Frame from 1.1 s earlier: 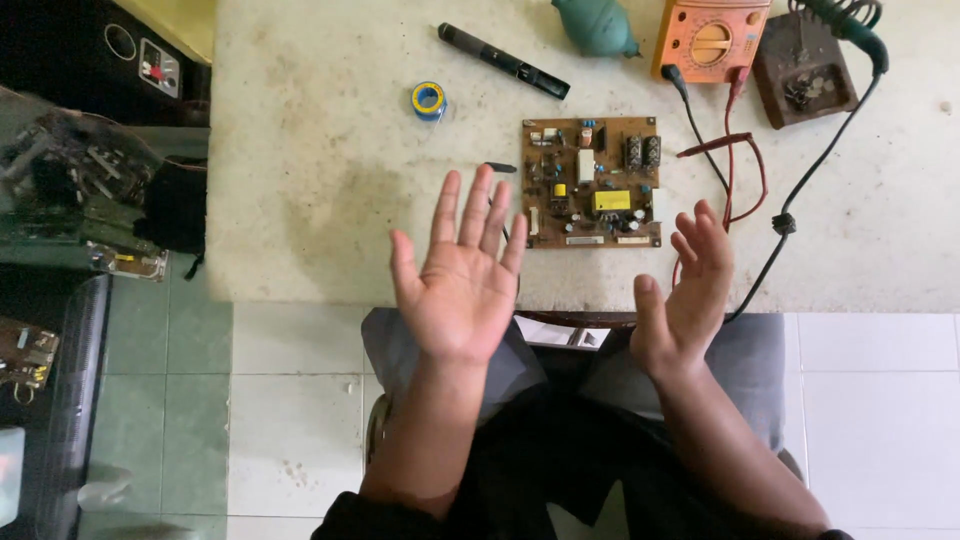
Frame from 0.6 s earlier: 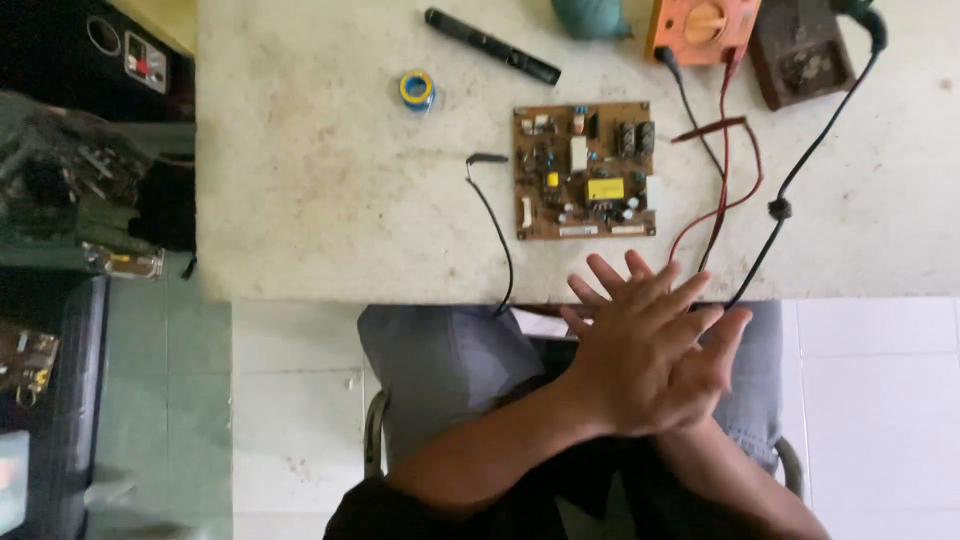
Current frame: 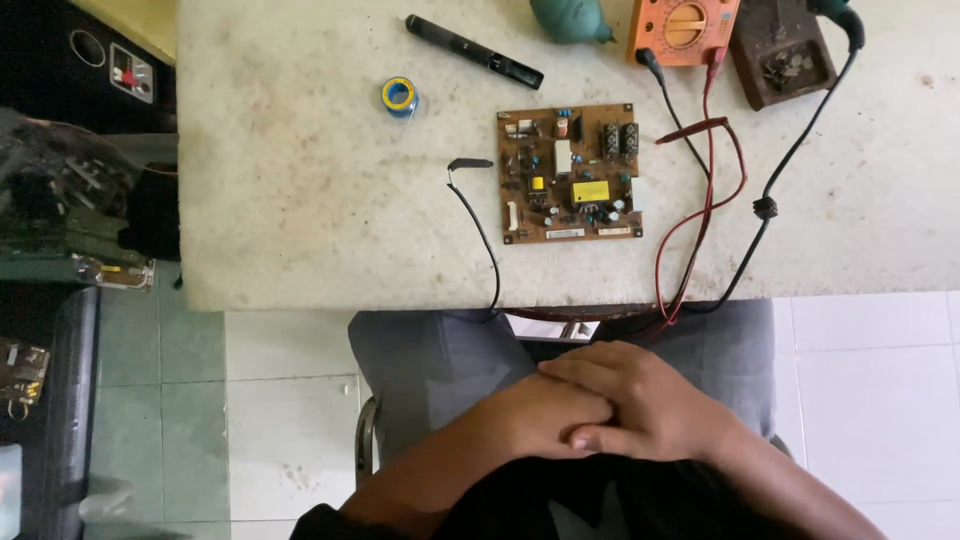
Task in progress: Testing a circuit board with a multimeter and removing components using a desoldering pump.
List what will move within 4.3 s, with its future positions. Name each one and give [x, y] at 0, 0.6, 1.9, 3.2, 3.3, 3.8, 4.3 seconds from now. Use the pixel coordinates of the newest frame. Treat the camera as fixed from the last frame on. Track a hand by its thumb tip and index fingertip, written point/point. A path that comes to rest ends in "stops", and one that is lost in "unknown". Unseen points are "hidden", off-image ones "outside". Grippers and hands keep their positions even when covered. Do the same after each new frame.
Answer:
black multimeter probe: [473, 162] [473, 162] [461, 179] [470, 181] stops
red multimeter probe: [691, 131] [691, 131] [561, 262] stops
left hand: [612, 450]/[621, 423] [478, 193]/[448, 148] [489, 183]/[474, 177] [497, 187]/[483, 179] stops
right hand: [570, 444]/[544, 368] [681, 167]/[715, 134] [568, 266]/[574, 272] [563, 261]/[567, 267] stops

